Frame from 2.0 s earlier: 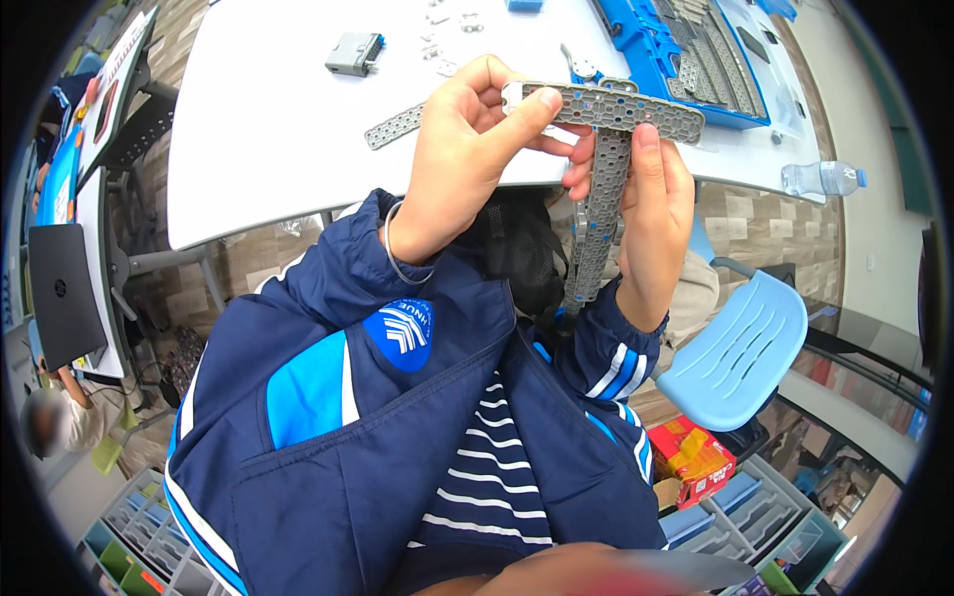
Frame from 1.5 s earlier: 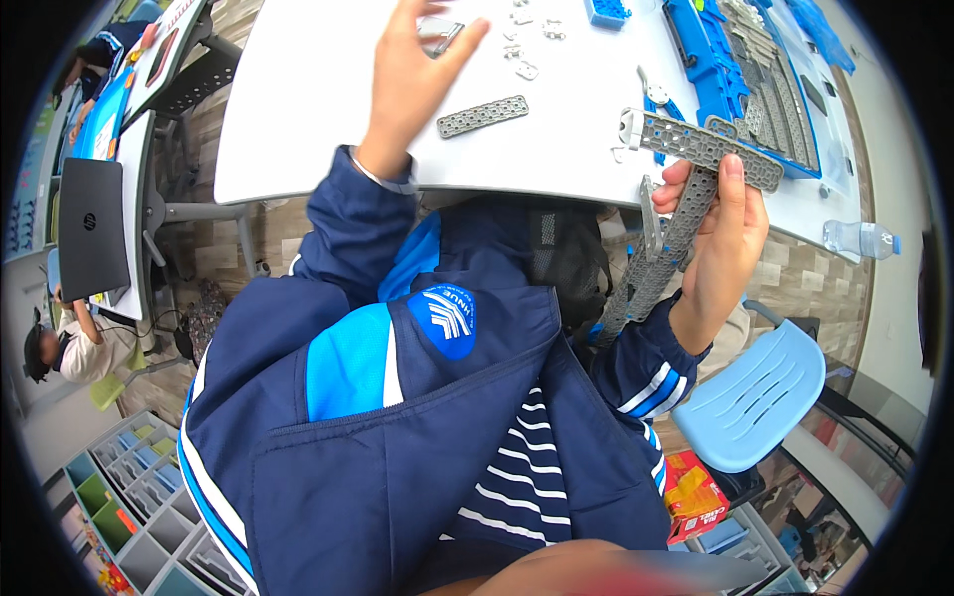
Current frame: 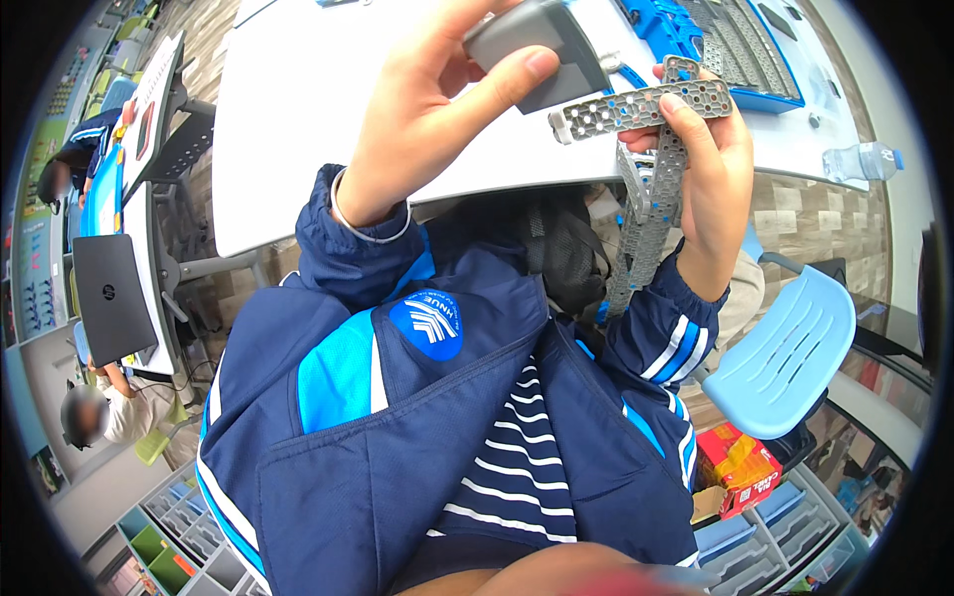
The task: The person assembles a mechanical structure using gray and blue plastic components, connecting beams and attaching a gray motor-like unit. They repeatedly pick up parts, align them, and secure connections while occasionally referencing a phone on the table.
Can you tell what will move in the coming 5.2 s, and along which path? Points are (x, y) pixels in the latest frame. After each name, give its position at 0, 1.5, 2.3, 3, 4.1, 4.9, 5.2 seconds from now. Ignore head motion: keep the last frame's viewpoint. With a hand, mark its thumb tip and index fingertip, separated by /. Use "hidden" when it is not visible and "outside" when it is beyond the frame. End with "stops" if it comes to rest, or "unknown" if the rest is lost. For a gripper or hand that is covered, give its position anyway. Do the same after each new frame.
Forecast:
gray perforated beam with white connector: (641, 110) (636, 114) (619, 112) (612, 120) (619, 134) stops
gray VEX motor: (537, 54) (566, 80) (511, 59) (531, 57) (548, 83) (560, 80) (565, 83)
gray beam frame assembly with blue pins: (650, 216) (653, 211) (643, 215) (636, 218) stops
left hand: (563, 67)/outside (559, 54)/(574, 52) (462, 19)/(542, 22) (532, 75)/(545, 35) (550, 114)/(558, 83) (572, 106)/(566, 77) (577, 115)/(568, 79)
right hand: (668, 96)/(657, 71) (660, 102)/(632, 95) (620, 129)/(624, 101) (627, 142)/(630, 105) (638, 154)/(639, 113) (639, 152)/(635, 109) (639, 152)/(637, 106)

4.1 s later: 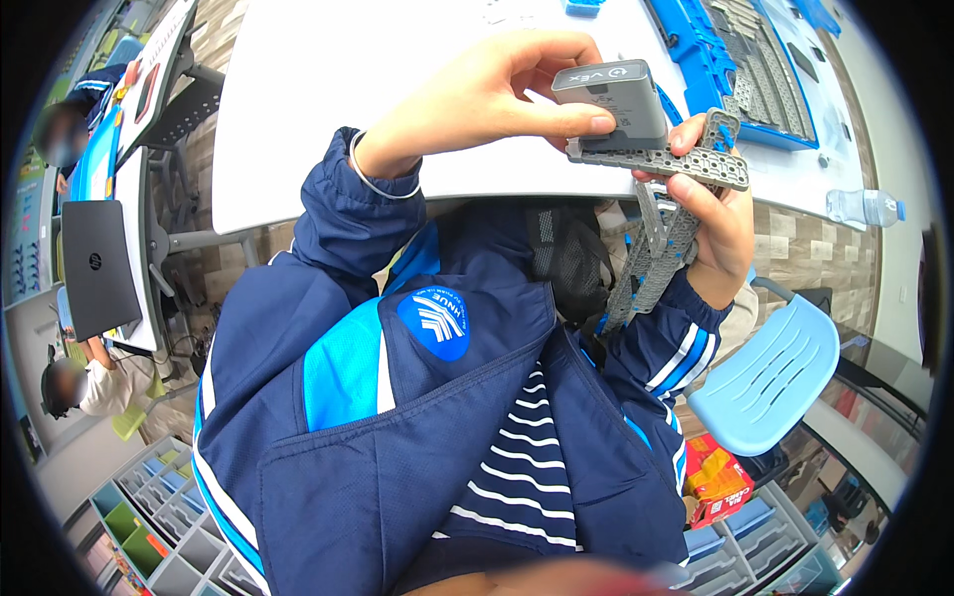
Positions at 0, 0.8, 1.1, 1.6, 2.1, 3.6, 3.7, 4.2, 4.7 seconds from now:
gray perforated beam with white connector: (659, 161) (662, 160) (660, 162) (664, 164) (663, 162) (610, 106) (613, 97) (658, 116) (686, 152)
gray VEX motor: (611, 104) (629, 105) (632, 109) (636, 106) (624, 105) (570, 27) (569, 25) (586, 45) (596, 74)
gray beam frame assembly with blue pins: (656, 250) (659, 249) (659, 249) (661, 251) (660, 251) (607, 214) stops
left hand: (602, 132)/(608, 100) (628, 130)/(620, 97) (630, 139)/(621, 100) (636, 131)/(633, 101) (630, 124)/(632, 86) (565, 40)/(576, 27) (559, 30)/(576, 19) (565, 28)/(609, 42) (597, 66)/(610, 57)
right hand: (675, 184)/(679, 143) (678, 182)/(677, 138) (677, 182)/(679, 135) (684, 187)/(684, 136) (685, 186)/(685, 133) (646, 83)/(661, 42) (657, 80)/(690, 34) (701, 99)/(692, 54) (720, 123)/(724, 121)

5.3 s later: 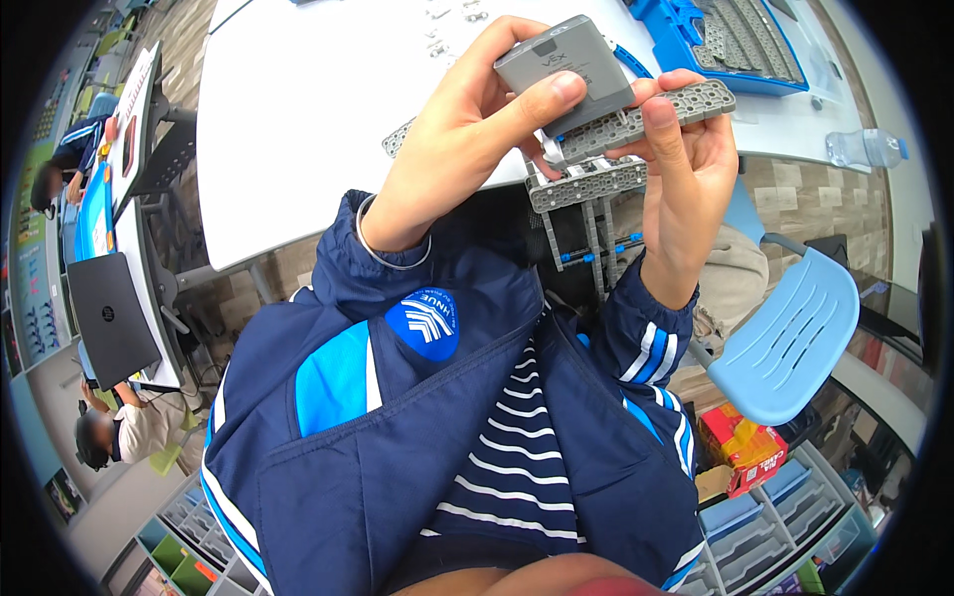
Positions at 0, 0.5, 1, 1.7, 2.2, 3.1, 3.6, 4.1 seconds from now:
gray perforated beam with white connector: (641, 122) (630, 130) (618, 128) (621, 127) (623, 127) (622, 132) (633, 124) (623, 171)
gray VEX motor: (566, 74) (573, 72) (572, 68) (578, 70) (588, 73) (583, 89) (572, 151) (571, 238)
left hand: (580, 89)/(576, 58) (583, 65)/(587, 51) (578, 66)/(583, 50) (593, 68)/(590, 46) (596, 72)/(597, 51) (593, 119)/(580, 63) (576, 169)/(584, 114) (538, 314)/(562, 114)
right hand: (652, 100)/(667, 77) (652, 114)/(656, 93) (650, 118)/(656, 97) (644, 115)/(656, 98) (637, 118)/(651, 101) (654, 110)/(632, 97) (570, 183)/(647, 96) (546, 318)/(681, 132)

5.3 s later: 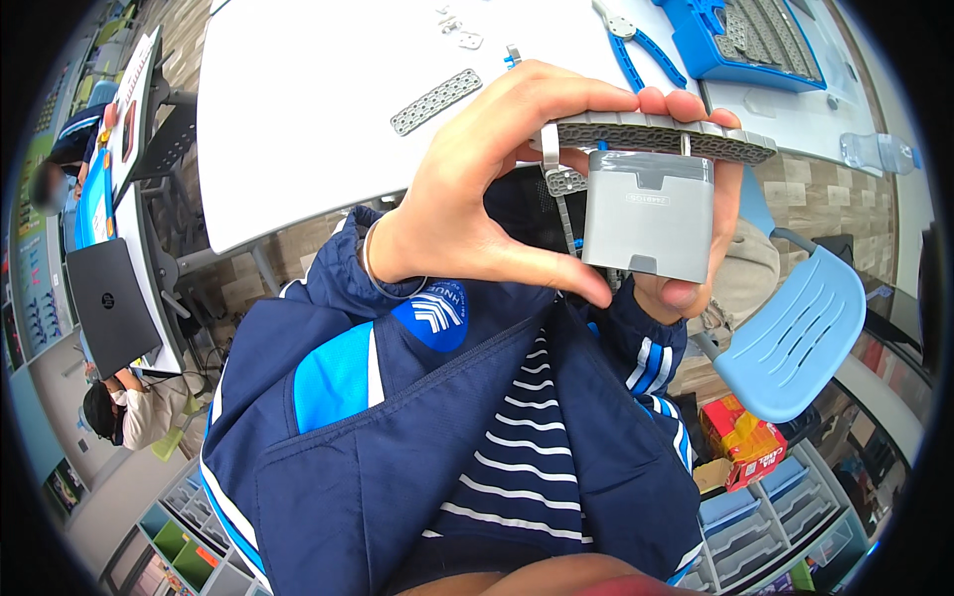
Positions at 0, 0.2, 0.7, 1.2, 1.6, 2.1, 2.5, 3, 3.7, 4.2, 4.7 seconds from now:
gray perforated beam with white connector: (656, 137) (645, 128) outside outside (495, 24) (513, 28) (512, 32) (515, 32) (515, 32) stops
gray VEX motor: (648, 213) (630, 193) (510, 45) (419, 30) (442, 49) (455, 51) (454, 55) (456, 54) stops
left hand: (587, 302)/(621, 91) (583, 263)/(607, 87) (503, 96)/(521, 17) (391, 21)/(450, 37) (416, 37)/(465, 53) (422, 39)/(477, 57) (417, 46)/(473, 58) (420, 43)/(475, 59) stops
right hand: (652, 300)/(718, 96) (625, 274)/(702, 95) (611, 113)/outside unknown

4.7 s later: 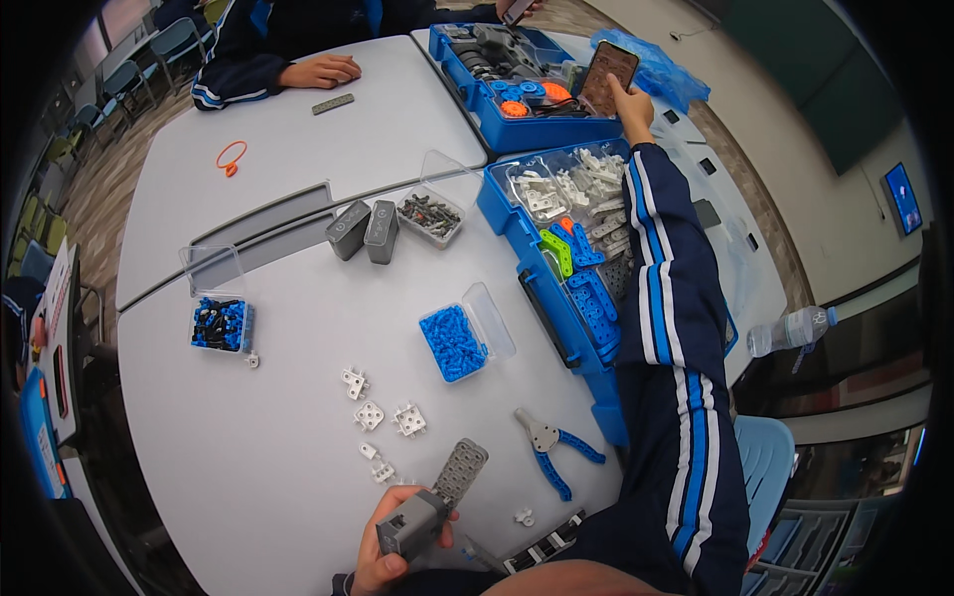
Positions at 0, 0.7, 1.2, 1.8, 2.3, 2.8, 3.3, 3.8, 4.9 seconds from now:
right hand: (605, 73)/(615, 94) (603, 73)/(612, 92) (609, 93)/(610, 93) (621, 84)/(637, 74) (608, 90)/(619, 66) (613, 86)/(621, 69) (614, 84)/(623, 64) (620, 82)/(628, 65) (622, 82)/(628, 63)

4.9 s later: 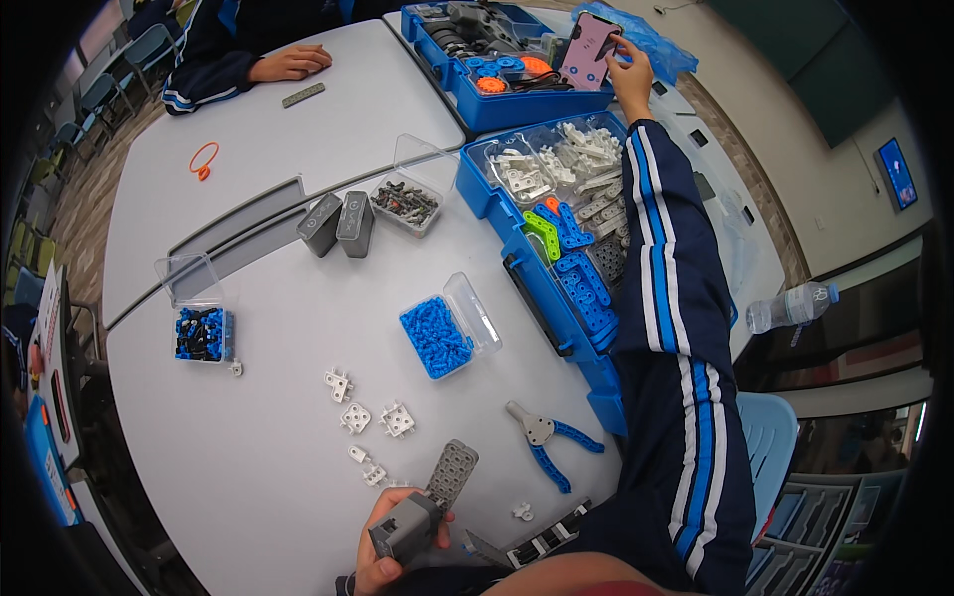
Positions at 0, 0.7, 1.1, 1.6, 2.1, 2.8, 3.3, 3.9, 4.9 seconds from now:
gray perforated beam with white connector: (449, 477) (448, 478) (448, 478) (449, 478) (448, 477) (441, 492) (460, 538) (518, 595) (543, 573)
gray VEX motor: (405, 529) (404, 528) (405, 528) (406, 528) (405, 529) (404, 546) (410, 545) (513, 584) (575, 553)
left hand: (384, 560)/(415, 493) (382, 561)/(416, 495) (383, 560)/(416, 496) (385, 562)/(418, 495) (385, 562)/(418, 494) (394, 595)/(416, 499) (376, 571)/(456, 510) outside/(535, 552) (520, 583)/(538, 555)
right hand: (606, 54)/(611, 35) (592, 60)/(601, 33) (594, 59)/(604, 32) (590, 57)/(602, 29) (589, 59)/(603, 30) (614, 19)/(631, 10) (593, 577)/(544, 572) (544, 586)/outside (584, 571)/(610, 533)

